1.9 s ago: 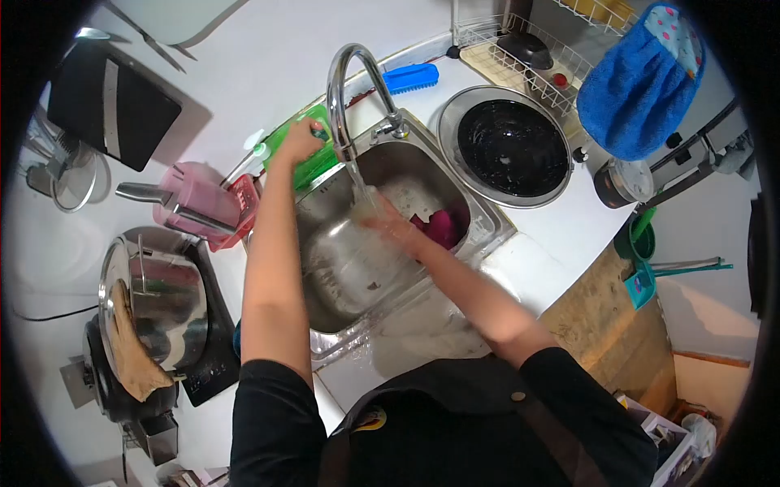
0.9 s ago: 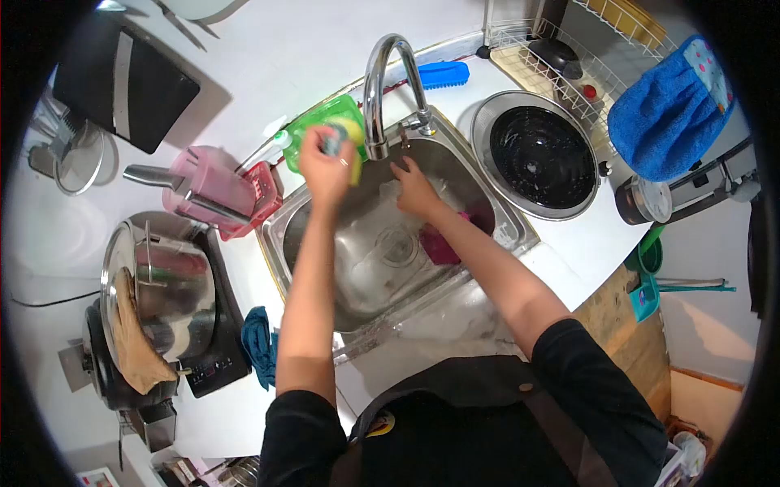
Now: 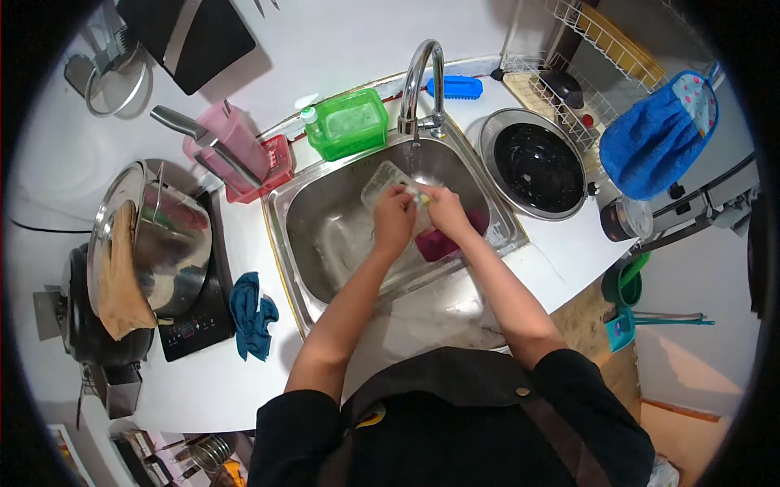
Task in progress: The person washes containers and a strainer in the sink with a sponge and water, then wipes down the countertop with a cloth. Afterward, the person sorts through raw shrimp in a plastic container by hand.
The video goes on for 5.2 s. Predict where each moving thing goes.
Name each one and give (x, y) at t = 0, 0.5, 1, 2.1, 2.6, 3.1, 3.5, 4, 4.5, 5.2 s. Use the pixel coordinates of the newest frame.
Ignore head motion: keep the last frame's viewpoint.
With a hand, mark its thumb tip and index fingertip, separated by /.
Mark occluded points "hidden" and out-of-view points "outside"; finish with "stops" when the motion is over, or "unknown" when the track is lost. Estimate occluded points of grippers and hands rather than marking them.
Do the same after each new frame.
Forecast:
clear plastic container: (392, 192) (410, 201) (390, 195) (409, 197) (393, 205) (388, 183) (379, 181) (395, 187) (394, 188) (396, 203)
yellow and green sponge: (414, 196) (411, 209) (423, 233) (406, 187) (384, 187) (391, 186) (394, 184) (416, 242) (431, 230) (432, 259)
left hand: (412, 206)/(412, 197) (407, 216)/(407, 211) (416, 240)/(416, 224) (405, 195)/(407, 187) (357, 170)/(379, 172) (398, 185)/(400, 183) (381, 178)/(397, 188) (417, 253)/(408, 242) (431, 229)/(429, 210) (440, 264)/(433, 249)
right hand: (430, 204)/(415, 182) (445, 200)/(424, 178) (432, 189)/(414, 173) (429, 188)/(400, 186) (390, 209)/(397, 178) (396, 201)/(399, 163) (390, 193)/(390, 159) (406, 160)/(374, 183) (437, 183)/(426, 173) (435, 179)/(425, 172)

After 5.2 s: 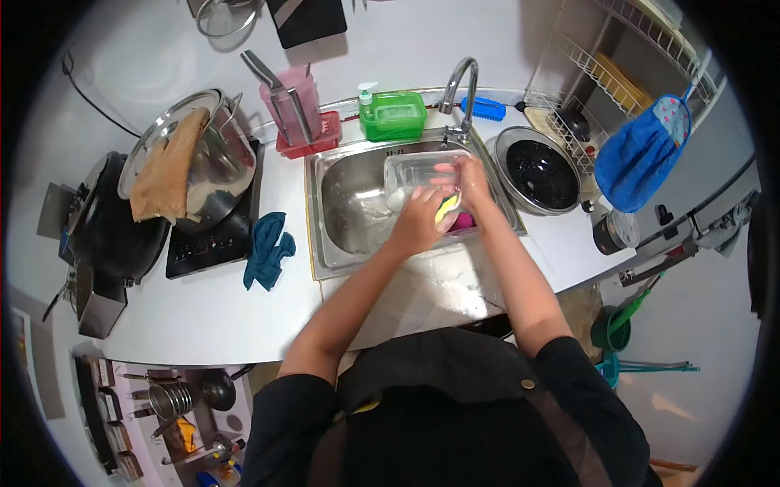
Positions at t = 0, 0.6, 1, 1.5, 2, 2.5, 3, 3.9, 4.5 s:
clear plastic container: (422, 178) (425, 178) (433, 180) (423, 177) (423, 191) (433, 195) (491, 143) (545, 177) (545, 177)
clear plastic lid: hidden hidden hidden hidden hidden hidden hidden (412, 217) (431, 196)
yellow and green sponge: (447, 207) (403, 144) (386, 149) (376, 153) (403, 171) (416, 188) (452, 184) (430, 188) (418, 165)
left hand: (453, 212)/(449, 199) (424, 152)/(402, 143) (389, 142)/(384, 147) (371, 152)/(376, 150) (397, 165)/(394, 167) (417, 186)/(419, 177) (455, 164)/(450, 160) (425, 186)/(434, 171) (422, 159)/(413, 160)
right hand: (458, 158)/(450, 155) (461, 151)/(455, 174) (484, 158)/(466, 178) (464, 183)/(448, 178) (467, 160)/(437, 180) (463, 168)/(452, 170) (537, 131)/(530, 129) (429, 200)/(425, 180) (433, 204)/(430, 163)

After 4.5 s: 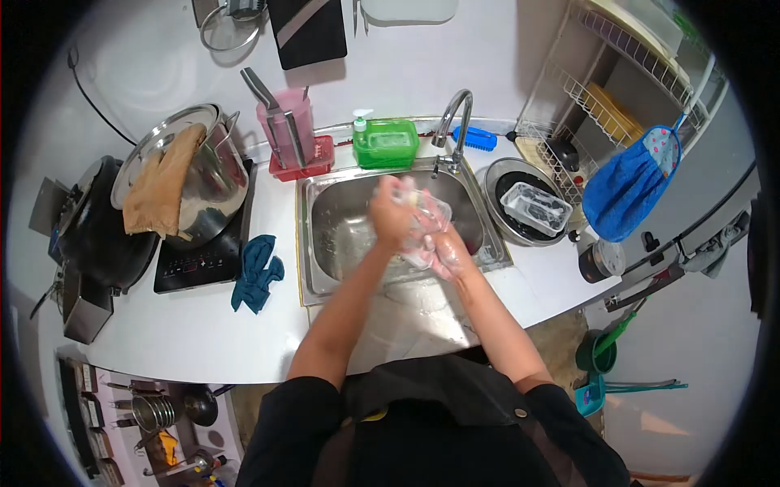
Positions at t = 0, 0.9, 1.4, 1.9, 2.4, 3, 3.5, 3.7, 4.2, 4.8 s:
clear plastic lid: (420, 226) (428, 195) (407, 237) (429, 226) (533, 169) (536, 205) stops
yellow and green sponge: (408, 195) (378, 165) (393, 184) (418, 199) (405, 143) (392, 134) stops
magenta cloth: (437, 253) (437, 253) (437, 253) (437, 253) (437, 253) (449, 245) (455, 223) (463, 173) (456, 211) (334, 219)
left hand: (413, 191)/(405, 192) (403, 173)/(387, 168) (410, 192)/(393, 176) (428, 195)/(422, 183) (418, 133)/(415, 125) (440, 255)/(448, 248) (437, 222)/(443, 219) (468, 193)/(468, 173) (448, 231)/(455, 213) (327, 238)/(328, 221)
right hand: (422, 237)/(421, 195) (466, 195)/(455, 187) (410, 216)/(384, 206) (453, 198)/(426, 181) (521, 158)/(529, 143) (443, 164)/(435, 167) (403, 186)/(410, 194) (415, 151)/(426, 157) (409, 178)/(414, 186) (395, 195)/(396, 197)

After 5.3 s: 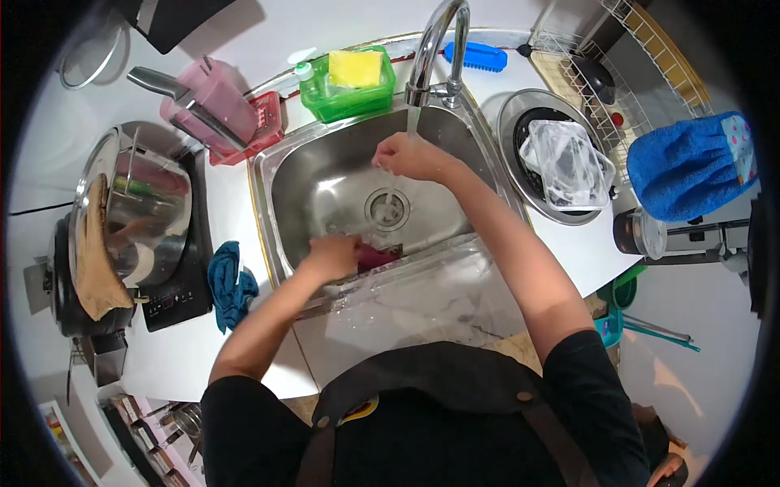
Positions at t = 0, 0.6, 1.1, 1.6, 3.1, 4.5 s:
magenta cloth: (375, 256) (420, 186) (392, 197) (388, 213) (397, 175) (453, 169)
left hand: (355, 253)/(353, 245) (427, 177)/(429, 164) (424, 146)/(411, 157) (373, 177)/(372, 188) (348, 176)/(339, 168) (446, 166)/(435, 173)
right hand: (377, 163)/(380, 164) (408, 127)/(405, 133) (402, 147)/(387, 153) (378, 179)/(376, 193) (429, 132)/(416, 135) (429, 160)/(411, 163)

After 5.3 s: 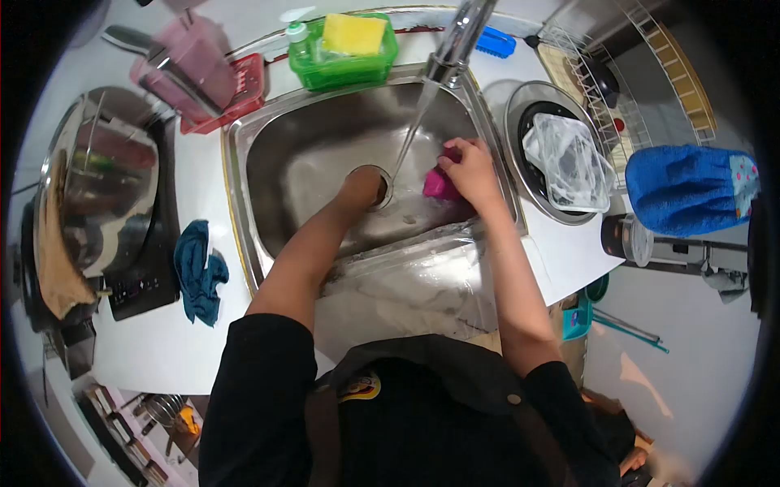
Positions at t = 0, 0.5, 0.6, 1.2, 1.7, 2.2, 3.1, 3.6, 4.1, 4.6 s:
magenta cloth: (441, 178) (437, 194) (437, 194) (437, 194) (437, 194) (437, 194) (437, 194) (437, 194) (437, 194) (420, 183)
left hand: (373, 186)/(373, 183) (404, 189)/(410, 182) (407, 195)/(411, 192) (375, 189)/(375, 185) (393, 189)/(386, 182) (378, 118)/(379, 115) (470, 376)/(469, 373) (472, 314)/(472, 288) (498, 239)/(504, 243) (417, 189)/(422, 183)
right hand: (444, 159)/(448, 149) (381, 146)/(383, 153) (380, 143)/(384, 149) (380, 153)/(380, 155) (412, 128)/(421, 91) (438, 175)/(448, 140) (457, 436)/(458, 431) (454, 442)/(452, 443) (477, 385)/(476, 384) (519, 377)/(519, 371)

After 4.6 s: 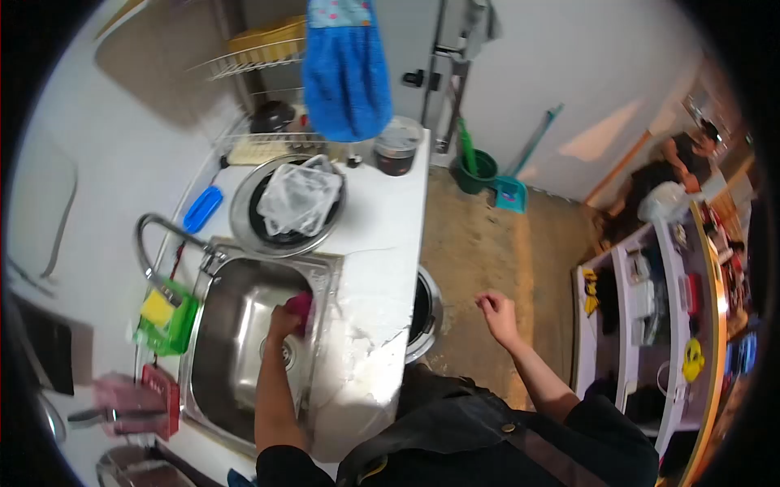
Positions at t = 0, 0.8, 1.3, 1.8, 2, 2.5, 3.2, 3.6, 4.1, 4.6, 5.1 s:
clear plastic container: (297, 197) (297, 197) (297, 197) (297, 197) (297, 197) (297, 197) (297, 197) (297, 197) (295, 200) (251, 338) (221, 326)
clear plastic lid: (303, 197) (303, 197) (303, 197) (303, 197) (303, 197) (303, 197) (303, 197) (303, 197) (302, 200) (255, 337) (224, 325)
magenta cloth: (297, 310) (233, 373) (247, 358) (234, 345) (227, 339) (220, 321) (243, 293) (223, 320) (219, 454) outside outside
round steel strainer bowl: (288, 206) (288, 206) (288, 206) (288, 206) (288, 206) (288, 206) (288, 206) (288, 206) (285, 209) (254, 352) (229, 327)
round black pan: (291, 205) (291, 205) (291, 205) (291, 205) (291, 205) (291, 205) (291, 205) (291, 205) (287, 208) (256, 353) (230, 332)
left hand: (297, 317)/(296, 310) (219, 382)/(251, 365) (226, 357)/(237, 344) (218, 355)/(220, 342) (230, 359)/(233, 350) (265, 326)/(256, 330) (265, 325)/(255, 328) (235, 322)/(219, 315) (182, 458)/(178, 446) outside outside
right hand: (483, 302)/(478, 299) (239, 368)/(216, 365) (235, 338)/(219, 331) (205, 323)/(189, 338) (213, 349)/(208, 347) (216, 331)/(216, 335) (227, 290)/(235, 303) (193, 324)/(188, 300) (330, 206)/(322, 206) (274, 315)/(278, 313) (201, 202)/(194, 193)

